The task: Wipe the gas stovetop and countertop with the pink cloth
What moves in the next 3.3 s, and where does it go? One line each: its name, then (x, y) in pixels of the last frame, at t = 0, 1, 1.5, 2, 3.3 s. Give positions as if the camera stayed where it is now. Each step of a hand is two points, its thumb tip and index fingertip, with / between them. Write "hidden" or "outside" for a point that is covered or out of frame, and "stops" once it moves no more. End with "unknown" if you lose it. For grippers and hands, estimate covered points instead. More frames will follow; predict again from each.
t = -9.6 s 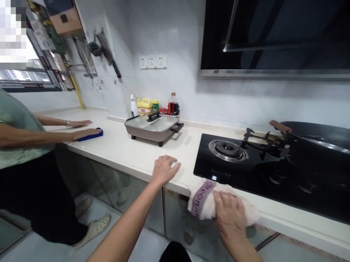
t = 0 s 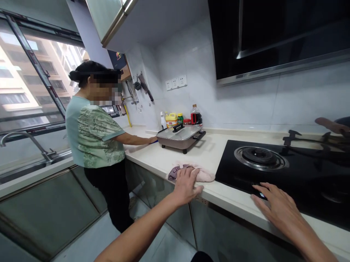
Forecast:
pink cloth with purple band: (189, 174) (196, 165) (202, 170) (201, 165) (232, 196)
left hand: (201, 185)/(197, 169) (211, 165)/(207, 156) (212, 168)/(214, 162) (212, 160)/(213, 158) (271, 216)/(253, 187)
right hand: (255, 196)/(253, 188) (255, 196)/(253, 188) (254, 197)/(253, 188) (257, 197)/(255, 189) (262, 193)/(257, 186)

